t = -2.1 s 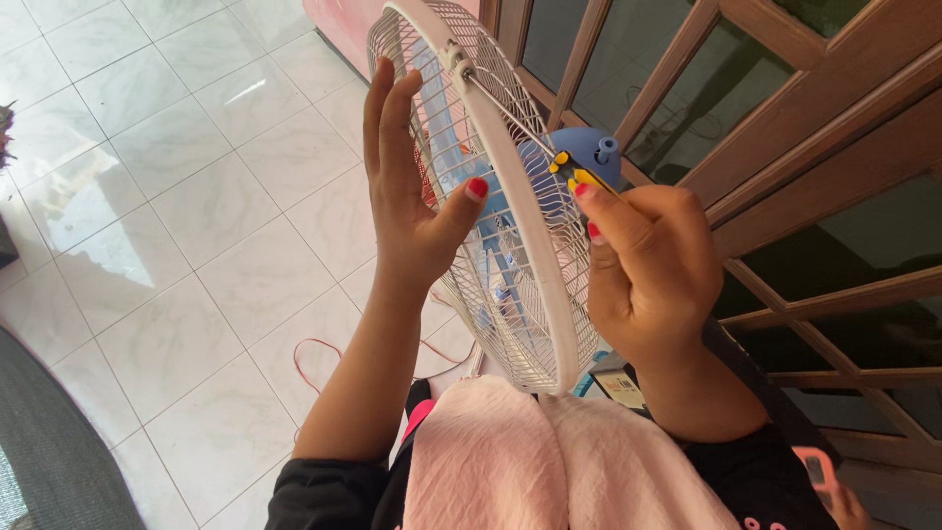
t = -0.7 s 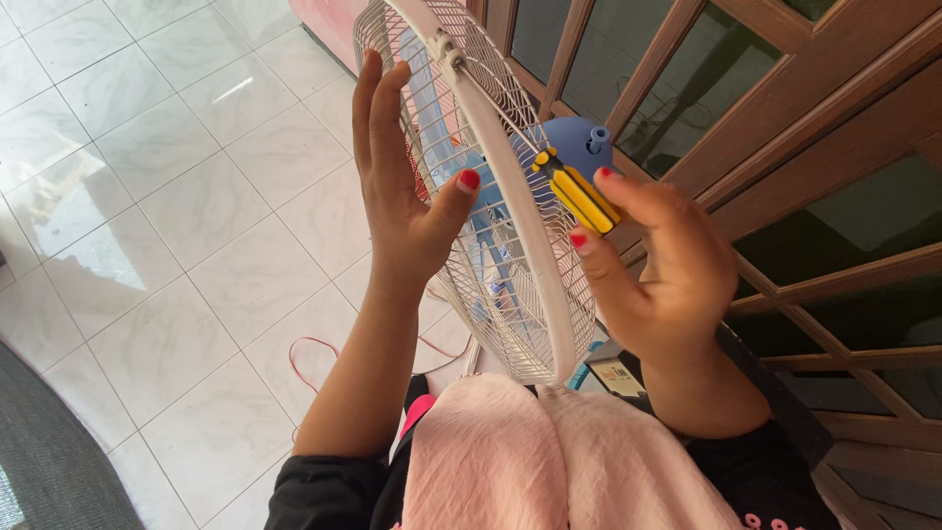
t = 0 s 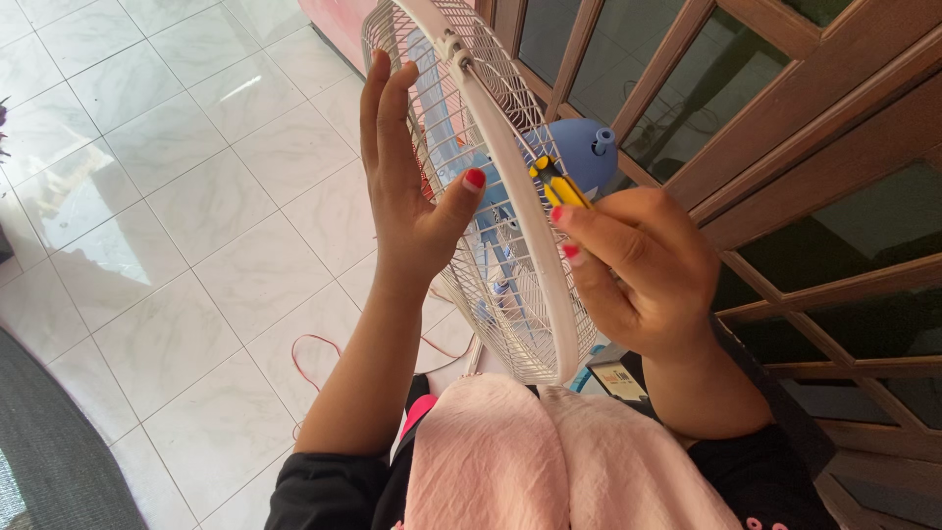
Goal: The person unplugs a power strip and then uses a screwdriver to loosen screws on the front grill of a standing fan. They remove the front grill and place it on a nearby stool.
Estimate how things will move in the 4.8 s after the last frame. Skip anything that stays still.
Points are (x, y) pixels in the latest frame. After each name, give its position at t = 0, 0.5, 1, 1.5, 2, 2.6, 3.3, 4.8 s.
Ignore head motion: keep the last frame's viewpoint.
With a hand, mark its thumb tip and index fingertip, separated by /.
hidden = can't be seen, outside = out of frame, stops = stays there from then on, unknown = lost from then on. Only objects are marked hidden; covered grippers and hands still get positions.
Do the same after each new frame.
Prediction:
yellow and black screwdriver: (545, 172) (540, 180) (546, 177) (559, 170) (575, 196) (589, 254) (594, 261) (595, 249)
left hand: (479, 179)/(411, 84) (482, 175)/(413, 79) (478, 180)/(409, 83) (488, 172)/(417, 76) (425, 133)/(401, 76) (459, 169)/(461, 84) (459, 167)/(468, 69) (452, 157)/(463, 66)
right hand: (563, 243)/(563, 215) (564, 256)/(558, 217) (569, 245)/(562, 217) (577, 233)/(621, 170) (598, 242)/(618, 194) (575, 270)/(606, 257) (593, 262)/(607, 270) (583, 256)/(605, 244)

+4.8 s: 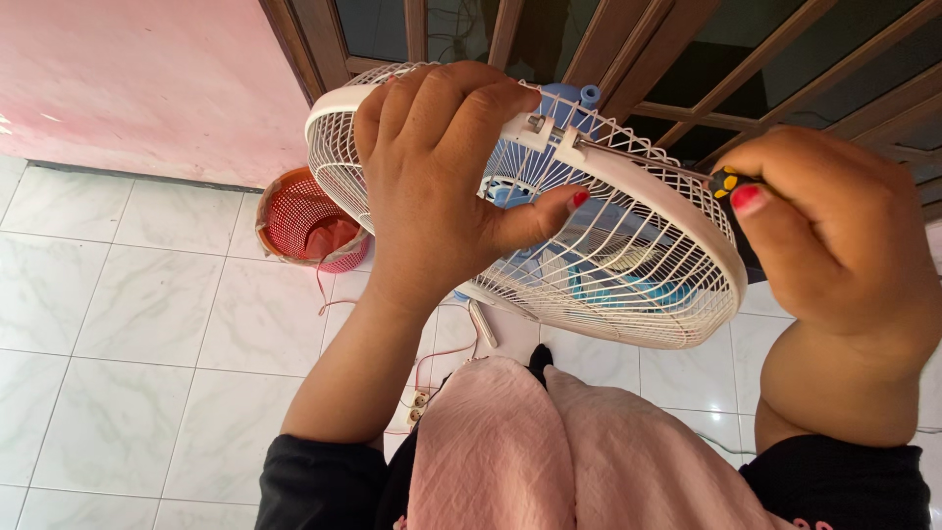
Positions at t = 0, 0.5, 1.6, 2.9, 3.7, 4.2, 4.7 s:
yellow and black screwdriver: (718, 183) (724, 175) (708, 192) (713, 190) (714, 200) (730, 203) (727, 197)
right hand: (716, 195)/(721, 172) (707, 189)/(744, 152) (692, 214)/(732, 180) (698, 215)/(732, 174) (698, 216)/(732, 190) (712, 222)/(757, 189) (727, 195)/(742, 182)

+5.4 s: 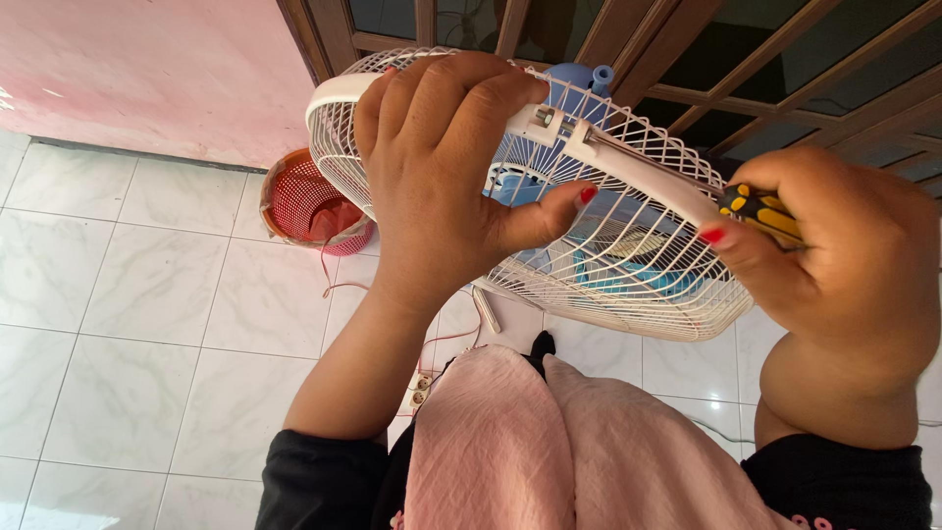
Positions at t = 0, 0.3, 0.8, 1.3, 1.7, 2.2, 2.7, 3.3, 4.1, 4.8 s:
yellow and black screwdriver: (727, 200) (727, 191) (738, 186) (734, 186) (734, 181) (734, 196) (725, 199) (749, 205) (698, 221) (682, 206)
left hand: (601, 184)/(529, 90) (596, 183)/(528, 90) (589, 189)/(522, 90) (589, 192)/(520, 101) (591, 195)/(522, 104) (591, 198)/(523, 105) (598, 204)/(527, 107) (586, 177)/(574, 112) (539, 128)/(552, 115) (536, 137)/(550, 103)
right hand: (702, 229)/(748, 192) (699, 217)/(754, 187) (737, 196)/(765, 179) (748, 187)/(755, 166) (721, 196)/(764, 163) (740, 211)/(763, 181) (736, 216)/(753, 183) (768, 225)/(774, 184) (803, 281)/(782, 214) (718, 243)/(763, 208)

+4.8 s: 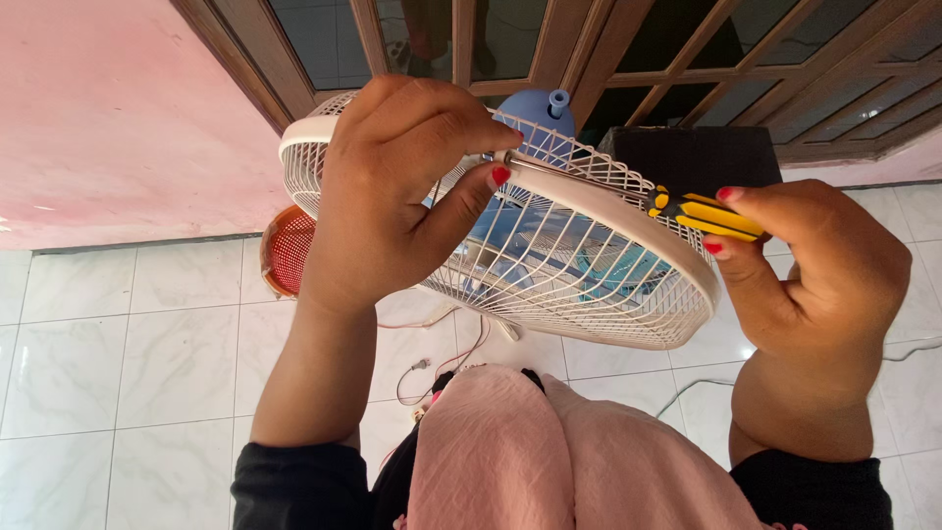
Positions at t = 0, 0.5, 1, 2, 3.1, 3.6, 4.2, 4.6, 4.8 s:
yellow and black screwdriver: (658, 202) (670, 192) (662, 190) (657, 189) (646, 202) (648, 207) (655, 211) (652, 218) (651, 220)
left hand: (502, 172)/(508, 142) (507, 166)/(505, 138) (549, 175)/(568, 150) (547, 170)/(552, 171) (554, 172)/(550, 173) (554, 182)/(550, 184) (558, 186)/(562, 184) (562, 190)/(558, 192) (560, 188)/(557, 193)
right hand: (699, 231)/(735, 190) (746, 240)/(737, 188) (720, 229)/(721, 204) (723, 219)/(726, 197) (712, 234)/(712, 217) (695, 254)/(716, 212) (715, 241)/(720, 215) (707, 257)/(743, 199) (705, 250)/(721, 225)

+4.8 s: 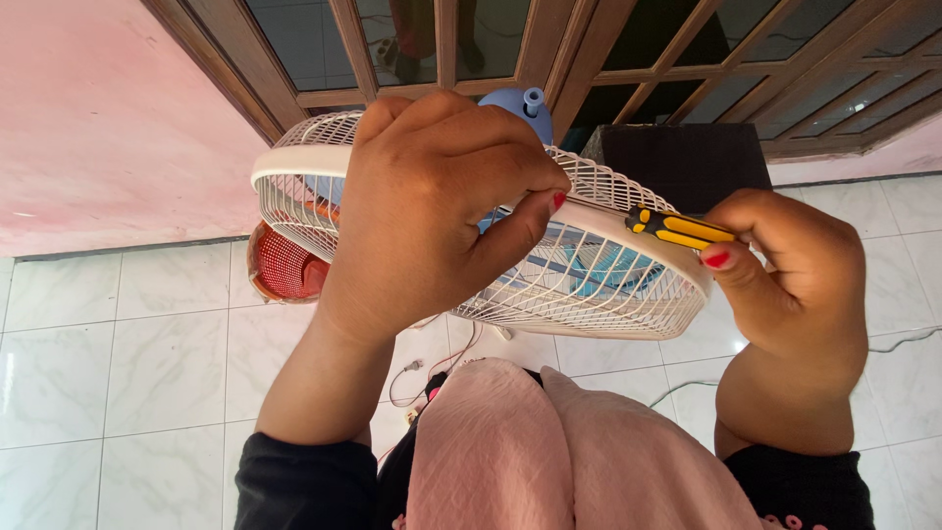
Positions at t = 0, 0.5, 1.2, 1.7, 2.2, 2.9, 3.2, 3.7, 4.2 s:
yellow and black screwdriver: (639, 219) (639, 218) (641, 210) (655, 185) (669, 176) (663, 194) (654, 191) (662, 215) (663, 189)
left hand: (549, 191)/(546, 197) (545, 196)/(545, 188) (557, 199)/(469, 50) (516, 209)/(443, 115) (519, 213)/(455, 119) (519, 214)/(462, 125) (522, 213)/(470, 128) (532, 230)/(459, 110) (534, 215)/(476, 130)
right hand: (693, 249)/(708, 223) (708, 267)/(713, 206) (675, 242)/(713, 208) (703, 211)/(722, 171) (752, 209)/(751, 180) (722, 232)/(750, 204) (697, 229)/(690, 169) (687, 245)/(688, 214) (676, 224)/(704, 182)

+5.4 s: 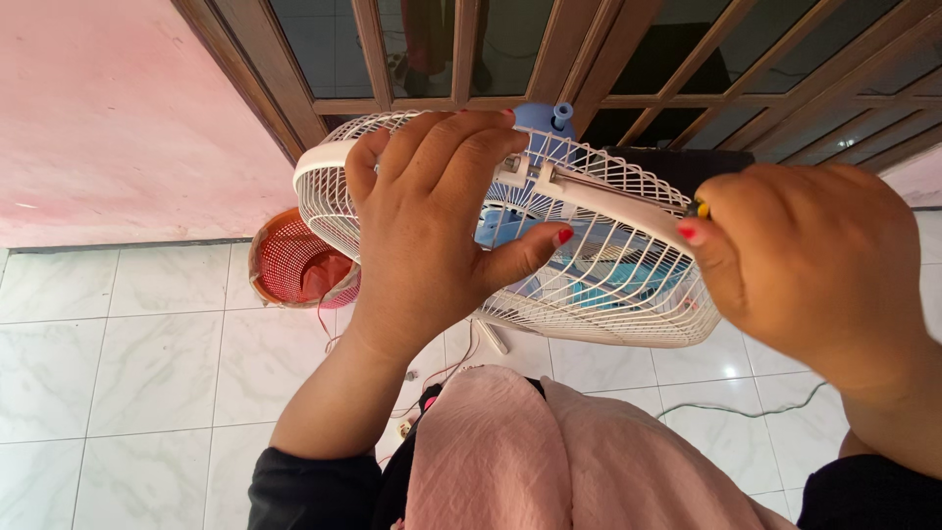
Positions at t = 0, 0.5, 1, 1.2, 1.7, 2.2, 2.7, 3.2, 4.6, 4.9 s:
yellow and black screwdriver: (698, 209) (698, 205) (705, 211) (695, 215) (711, 216) (716, 197) (716, 187) (718, 205) (704, 218) (701, 207)
right hand: (683, 227)/(719, 209) (678, 228)/(705, 200) (688, 225)/(711, 202) (691, 229)/(705, 203) (669, 242)/(717, 197) (705, 220)/(723, 182) (716, 204)/(724, 148) (715, 231)/(744, 190) (683, 240)/(728, 205) (706, 225)/(723, 199)

